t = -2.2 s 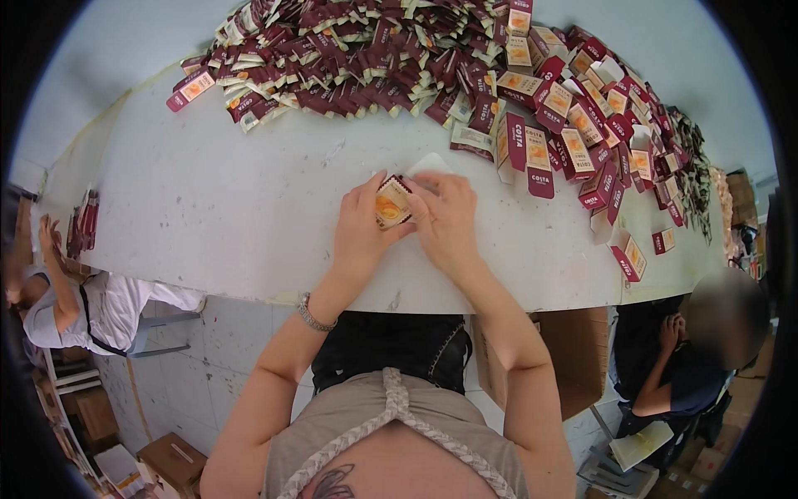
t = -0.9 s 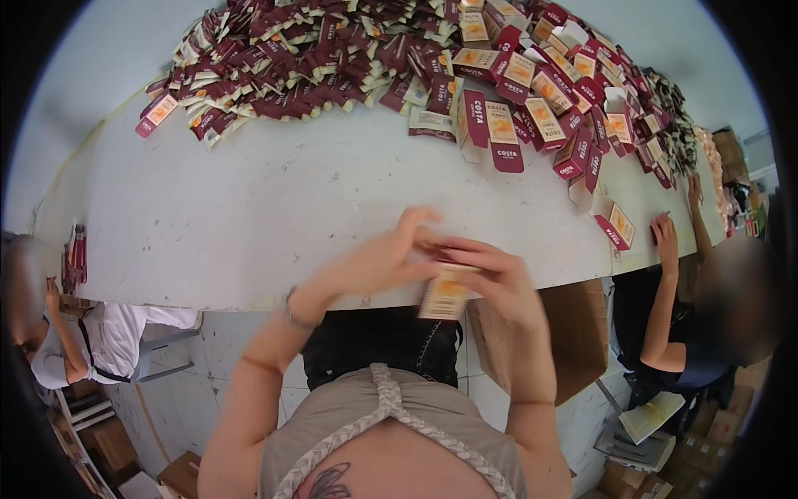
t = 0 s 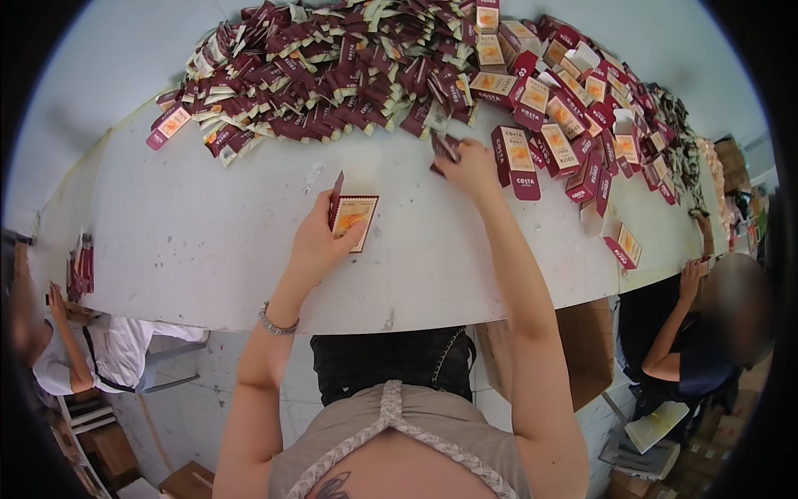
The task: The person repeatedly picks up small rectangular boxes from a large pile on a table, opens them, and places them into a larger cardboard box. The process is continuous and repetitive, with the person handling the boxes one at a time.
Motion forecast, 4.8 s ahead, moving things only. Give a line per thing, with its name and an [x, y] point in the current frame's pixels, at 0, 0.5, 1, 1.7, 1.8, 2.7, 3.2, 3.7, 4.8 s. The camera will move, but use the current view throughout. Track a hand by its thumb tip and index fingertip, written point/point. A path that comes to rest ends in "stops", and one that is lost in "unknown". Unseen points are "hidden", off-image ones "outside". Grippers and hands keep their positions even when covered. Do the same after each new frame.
small maroon Costa box: [353, 221] [386, 245] [404, 240] [401, 250] [404, 262] [535, 343] hidden hidden hidden
small maroon Costa box: [516, 157] [516, 157] [516, 157] [516, 157] [516, 157] [516, 157] [422, 196] [390, 223] [411, 263]
bunch of maroon sachets: [445, 150] [429, 220] [423, 200] hidden hidden hidden hidden hidden hidden
bunch of maroon sachets: hidden hidden hidden hidden hidden hidden [449, 93] [421, 213] hidden
left hand: [359, 223]/[343, 197] [396, 257]/[383, 216] [413, 246]/[394, 198] [408, 242]/[394, 213] [409, 244]/[399, 221] [504, 235]/[520, 211] [422, 219]/[425, 173] [405, 242]/[394, 195] [412, 253]/[388, 219]
right hand: [437, 163]/[452, 157] [435, 231]/[424, 213] [408, 195]/[417, 176] [414, 237]/[417, 212] [410, 238]/[410, 219] [553, 326]/[544, 304] [446, 107]/[461, 78] [435, 212]/[419, 192] [421, 228]/[411, 215]

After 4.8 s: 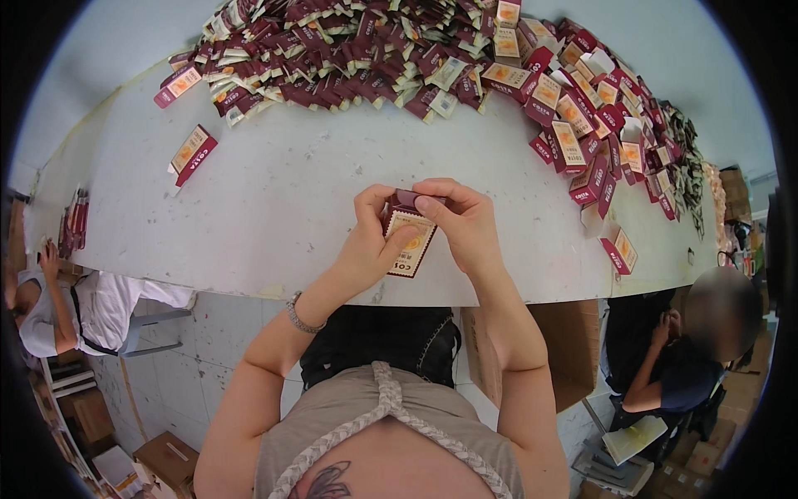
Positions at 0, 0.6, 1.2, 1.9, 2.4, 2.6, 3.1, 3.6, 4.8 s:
small maroon Costa box: [408, 237] [551, 347] hidden hidden hidden hidden hidden hidden hidden
small maroon Costa box: [192, 153] [196, 145] [333, 199] [389, 234] [407, 242] [402, 254] [403, 253] [430, 273] hidden
small maroon Costa box: [505, 79] [505, 79] [505, 79] [505, 79] [505, 79] [505, 79] [505, 79] [505, 79] [373, 194]
bunch of maroon sachets: hidden hidden [445, 151] [470, 176] [440, 198] hidden hidden hidden hidden
left hand: [410, 226]/[389, 190] [217, 150]/[188, 132] [323, 217]/[299, 178] [377, 261]/[384, 224] [407, 272]/[403, 215] [414, 247]/[391, 184] [414, 236]/[399, 209] [437, 251]/[435, 227] [389, 206]/[366, 148]
right hand: [421, 201]/[413, 188] [510, 244]/[517, 236] [440, 155]/[445, 130] [473, 196]/[480, 168] [429, 210]/[435, 187] [407, 233]/[408, 209] [423, 207]/[423, 203] [450, 255]/[441, 234] [428, 164]/[420, 126]

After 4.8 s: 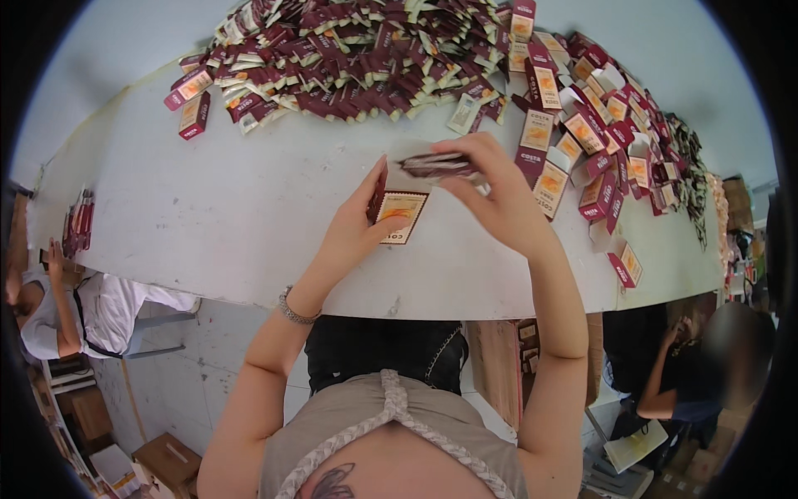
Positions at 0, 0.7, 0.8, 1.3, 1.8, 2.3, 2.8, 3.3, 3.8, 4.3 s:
small maroon Costa box: [397, 215] [417, 244] [422, 244] [432, 257] [493, 318] hidden hidden hidden hidden hidden
small maroon Costa box: [535, 137] [535, 137] [535, 137] [535, 137] [535, 137] [489, 180] [374, 225] [337, 184] [382, 218] [378, 248]
bunch of maroon sachets: hidden hidden hidden hidden hidden hidden [431, 50] [438, 80] [392, 155] hidden
left hand: [405, 222]/[383, 163] [425, 240]/[413, 190] [425, 233]/[411, 189] [433, 244]/[412, 211] [490, 261]/[494, 240] [459, 183]/[483, 160] [368, 257]/[376, 210] [331, 177]/[344, 162] [393, 215]/[371, 181] [389, 240]/[367, 192]
right hand: [448, 184]/[442, 147] [433, 232]/[432, 212] [434, 225]/[441, 199] [447, 216]/[440, 210] [508, 293]/[503, 277] [517, 130]/[516, 130] [431, 34]/[434, 44] [436, 68]/[441, 77] [388, 143]/[404, 125] [413, 230]/[405, 214]

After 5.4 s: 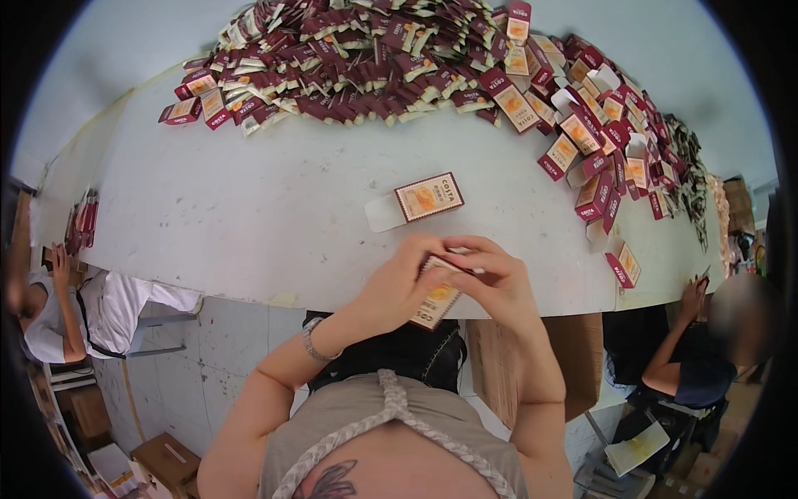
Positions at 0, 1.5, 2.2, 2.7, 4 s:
small maroon Costa box: [429, 197] [393, 212] [399, 233] [409, 224] [418, 255]
bunch of maroon sachets: hidden [428, 161] [417, 194] [449, 193] hidden
left hand: [444, 279]/[444, 255] [404, 221]/[385, 192] [408, 240]/[390, 206] [411, 236]/[392, 203] [425, 251]/[399, 211]
right hand: [453, 276]/[446, 254] [419, 169]/[431, 152] [422, 199]/[431, 196] [460, 144]/[466, 117] [430, 216]/[423, 209]

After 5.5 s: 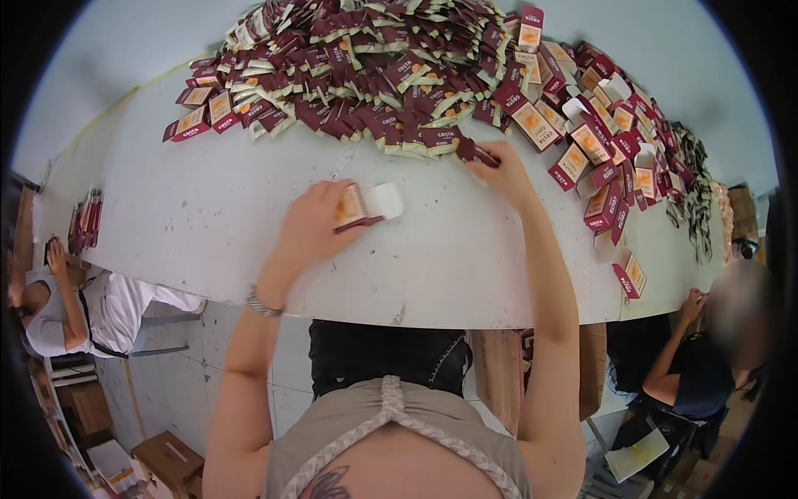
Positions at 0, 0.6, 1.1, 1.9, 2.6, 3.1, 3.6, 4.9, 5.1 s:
small maroon Costa box: [353, 207] [415, 252] [415, 264] [447, 289] hidden hidden hidden hidden hidden
small maroon Costa box: [531, 122] [531, 122] [531, 122] [531, 122] [539, 135] [331, 239] [365, 220] [400, 247] [404, 257]
bunch of maroon sachets: [476, 153] [445, 217] hidden hidden hidden hidden hidden hidden hidden
bunch of maroon sachets: hidden hidden hidden hidden hidden [449, 134] [425, 190] [417, 211] hidden
left hand: [355, 231]/[347, 185] [421, 278]/[399, 211] [420, 255]/[402, 216] [446, 275]/[438, 243] [527, 153]/[541, 140] [330, 260]/[319, 213] [372, 235]/[359, 195] [415, 256]/[402, 200] [412, 250]/[398, 198]
right hand: [468, 165]/[472, 148] [432, 219]/[438, 191] [433, 248]/[439, 225] [458, 261]/[449, 247] [566, 253]/[563, 245] [440, 145]/[439, 141] [428, 190]/[432, 164] [416, 233]/[421, 209] [422, 239]/[427, 210]

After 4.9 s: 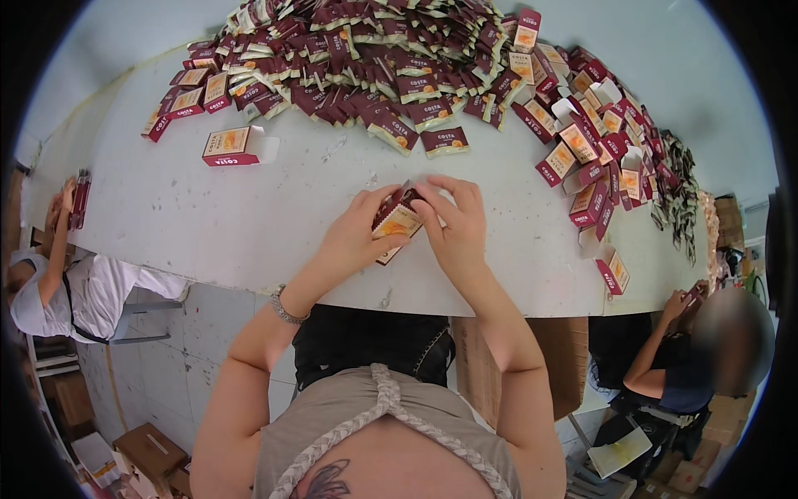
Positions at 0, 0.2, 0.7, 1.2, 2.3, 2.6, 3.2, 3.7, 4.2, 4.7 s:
small maroon Costa box: [395, 226] [399, 235] [410, 249] [410, 255] hidden hidden hidden hidden hidden hidden
small maroon Costa box: [232, 146] [232, 146] [232, 146] [232, 146] [332, 208] [359, 196] [396, 218] [409, 224] [399, 236] [407, 245]
bunch of maroon sachets: [444, 141] [444, 141] [444, 141] [444, 141] [440, 168] [436, 122] [439, 202] [432, 198] hidden hidden
left hand: [406, 241]/[395, 185] [404, 234]/[392, 182] [414, 238]/[402, 205] [411, 250]/[399, 205] [339, 227]/[333, 181] [361, 219]/[353, 173] [393, 246]/[389, 193] [406, 246]/[402, 185] [406, 230]/[394, 192] [413, 235]/[388, 194]
right hand: [408, 217]/[415, 194] [414, 224]/[421, 194] [426, 215]/[425, 203] [423, 224]/[416, 209] [430, 169]/[444, 151] [424, 132]/[440, 123] [434, 214]/[424, 194] [426, 201]/[422, 189] [416, 221]/[421, 200] [425, 208]/[419, 202]

